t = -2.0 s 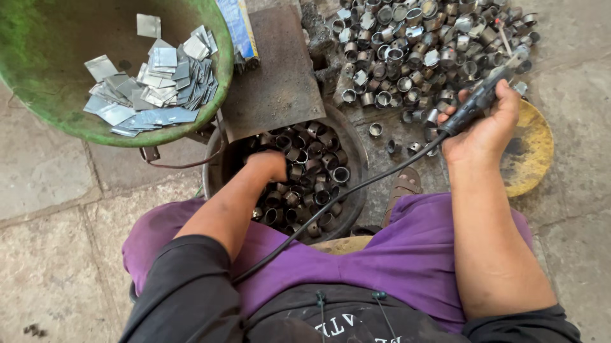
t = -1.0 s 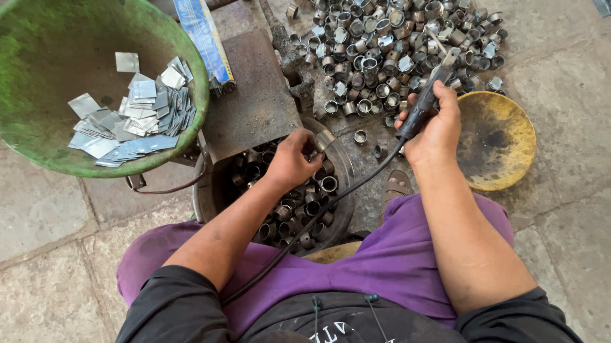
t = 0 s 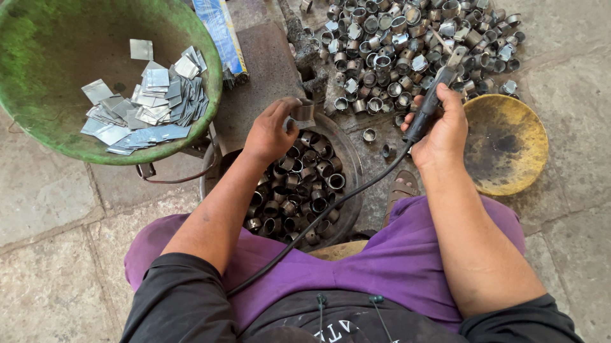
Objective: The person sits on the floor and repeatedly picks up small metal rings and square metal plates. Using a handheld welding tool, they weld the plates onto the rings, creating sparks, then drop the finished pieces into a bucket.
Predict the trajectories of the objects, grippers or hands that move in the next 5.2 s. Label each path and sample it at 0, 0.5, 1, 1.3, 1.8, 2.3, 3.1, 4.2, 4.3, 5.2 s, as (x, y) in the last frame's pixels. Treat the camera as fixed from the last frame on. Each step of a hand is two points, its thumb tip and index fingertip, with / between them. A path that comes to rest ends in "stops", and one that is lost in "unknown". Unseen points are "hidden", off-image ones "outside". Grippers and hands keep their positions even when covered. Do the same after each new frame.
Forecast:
black welding electrode holder: (434, 97) (431, 96) (429, 99) (428, 98) (423, 106) (422, 105) (414, 100) (379, 112) (379, 112) (353, 123)
short steel ring: (302, 111) (294, 118) (296, 117) (290, 112) (286, 115) stops
small square metal plate: hidden hidden hidden hidden hidden hidden (177, 82) (286, 111) stops
left hand: (294, 124)/(296, 103) (284, 118)/(284, 112) (302, 131)/(298, 100) (297, 126)/(289, 93) (208, 79)/(188, 70) (181, 83)/(159, 76) (183, 108)/(182, 93) (286, 127)/(277, 93) stops
right hand: (444, 89)/(431, 92) (441, 87)/(429, 93) (437, 89)/(425, 94) (438, 90)/(426, 93) (435, 94)/(422, 98) (430, 96)/(418, 102) (421, 94)/(410, 97) (374, 114)/(380, 102) (373, 113)/(379, 101) (332, 146)/(361, 116)

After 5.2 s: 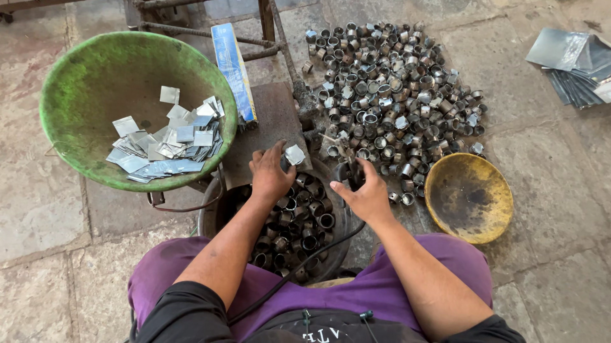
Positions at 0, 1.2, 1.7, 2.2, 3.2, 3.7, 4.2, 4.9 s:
black welding electrode holder: (351, 166) (344, 168) (345, 167) (344, 167) (340, 173) (337, 171) (352, 154) (306, 189)
left hand: (293, 169)/(283, 140) (296, 166)/(280, 137) (295, 165)/(279, 134) (294, 163)/(290, 151) (297, 164)/(292, 154) (293, 167)/(291, 154) (296, 163)/(292, 152) (244, 124)/(238, 112)
right hand: (333, 185)/(358, 161) (327, 187)/(347, 160) (328, 187)/(347, 160) (328, 188)/(349, 158) (325, 195)/(343, 163) (324, 195)/(342, 164) (348, 166)/(357, 145) (308, 202)/(308, 180)

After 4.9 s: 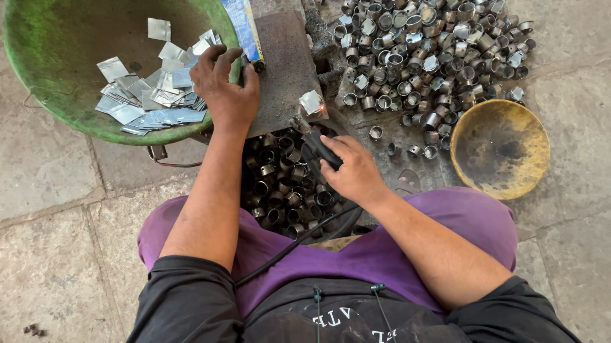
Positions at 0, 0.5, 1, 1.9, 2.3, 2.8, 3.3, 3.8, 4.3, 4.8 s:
black welding electrode holder: (320, 148) (319, 145) (318, 144) (358, 106) (410, 104) (404, 107) (490, 89) (454, 89) (441, 88) (440, 91)
short steel ring: (311, 106) (311, 106) (311, 106) (311, 106) (309, 106) (310, 104) (431, 11) hidden hidden hidden
small square metal plate: (311, 101) (311, 101) (311, 101) (311, 101) (310, 103) (312, 100) (436, 5) hidden hidden hidden
left hand: (249, 69)/(242, 53) (251, 72)/(241, 54) (245, 69)/(235, 52) (257, 78)/(252, 50) (307, 126)/(312, 77) (314, 115)/(309, 63) (334, 124)/(329, 99) (274, 202)/(272, 193) (309, 224)/(327, 221) (302, 228)/(330, 230)
right hand: (322, 162)/(323, 138) (321, 160)/(321, 135) (321, 161)/(323, 135) (359, 122)/(374, 100) (419, 111)/(425, 95) (416, 110)/(420, 96) (520, 91)/(496, 82) (478, 83)/(454, 83) (461, 86)/(440, 89) (457, 94)/(447, 85)

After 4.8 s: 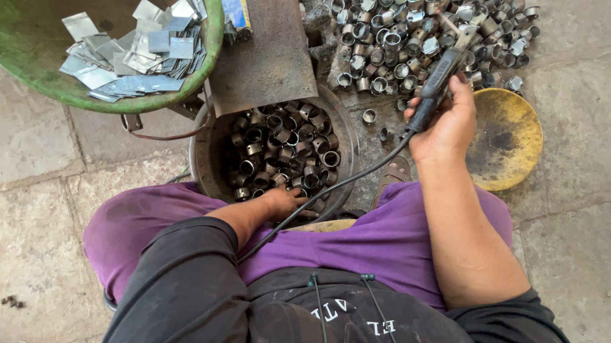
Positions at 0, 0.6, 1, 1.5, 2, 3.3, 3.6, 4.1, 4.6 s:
black welding electrode holder: (440, 78) (431, 86) (429, 84) (426, 85) (443, 113) (461, 141) (451, 137) (433, 140) (436, 144)
round black bucket of rings: (274, 157) (274, 157) (274, 157) (273, 154) (273, 153) (246, 186) (255, 197) (265, 179) (259, 168)
left hand: (289, 215)/(317, 218) (309, 213)/(316, 207) (273, 173)/(298, 164) (270, 224)/(276, 221) (282, 220)/(287, 214) (256, 194)/(263, 179) (285, 242)/(292, 228) (289, 245)/(291, 235) (288, 237)/(288, 223)
right hand: (457, 82)/(448, 72) (449, 86)/(442, 73) (447, 83)/(441, 68) (442, 84)/(433, 69) (459, 112)/(445, 103) (473, 145)/(460, 137) (463, 141)/(452, 132) (447, 142)/(441, 128) (450, 147)/(441, 129)

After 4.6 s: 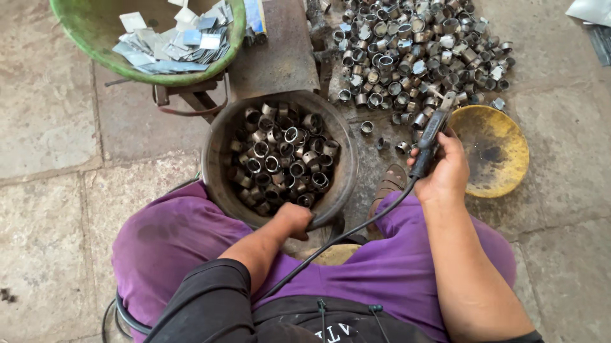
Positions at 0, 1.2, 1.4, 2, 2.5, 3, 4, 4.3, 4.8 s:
black welding electrode holder: (432, 133) (414, 125) (397, 108) (365, 125) (397, 108) (403, 95) (367, 98) (363, 101) (356, 106)
round black bucket of rings: (280, 162) (290, 173) stops
short steel ring: hidden (297, 141) (304, 129) (300, 87) (311, 85) (304, 86) stops
small square metal plate: hidden hidden hidden hidden hidden (213, 57) (309, 86) (304, 89) (304, 88)
left hand: (301, 240)/(301, 228) (311, 155)/(308, 142) (316, 146)/(311, 135) (296, 88)/(292, 78) (308, 101)/(302, 85) (222, 59)/(207, 48) (305, 102)/(299, 81) (302, 104)/(292, 79) (301, 104)/(293, 79)
right hand: (444, 134)/(436, 122) (419, 123)/(421, 115) (405, 110)/(408, 100) (368, 117)/(367, 108) (398, 97)/(401, 94) (395, 96)/(401, 80) (346, 117)/(375, 82) (345, 121)/(368, 89) (337, 129)/(360, 93)

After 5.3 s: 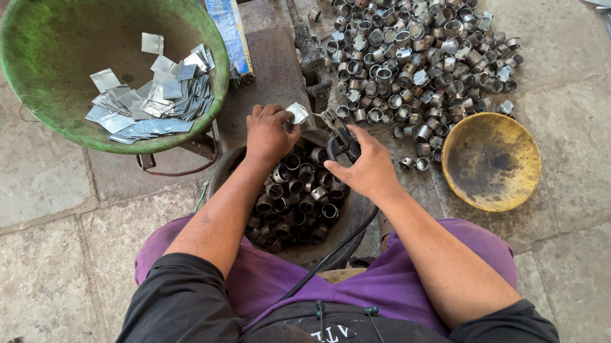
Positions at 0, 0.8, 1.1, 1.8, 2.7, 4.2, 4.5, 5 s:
black welding electrode holder: (344, 139) (338, 142) (336, 139) (351, 124) (310, 156) (402, 121) (407, 117) (481, 104)
short steel ring: (295, 118) (295, 118) (295, 118) (295, 118) (295, 118) (299, 123) (310, 126) (424, 48)
small square metal plate: (297, 113) (298, 114) (298, 114) (299, 114) (300, 116) (302, 120) (313, 124) (428, 43)
left hand: (295, 128)/(290, 118) (300, 133)/(293, 122) (293, 132)/(289, 116) (294, 118)/(287, 100) (255, 84)/(248, 74) (301, 135)/(304, 86) (307, 144)/(319, 97) (337, 158)/(335, 136)
right hand: (327, 164)/(349, 126) (322, 166)/(344, 130) (322, 166)/(341, 128) (346, 139)/(356, 116) (313, 171)/(314, 147) (413, 122)/(412, 106) (418, 118)/(417, 103) (501, 106)/(477, 98)

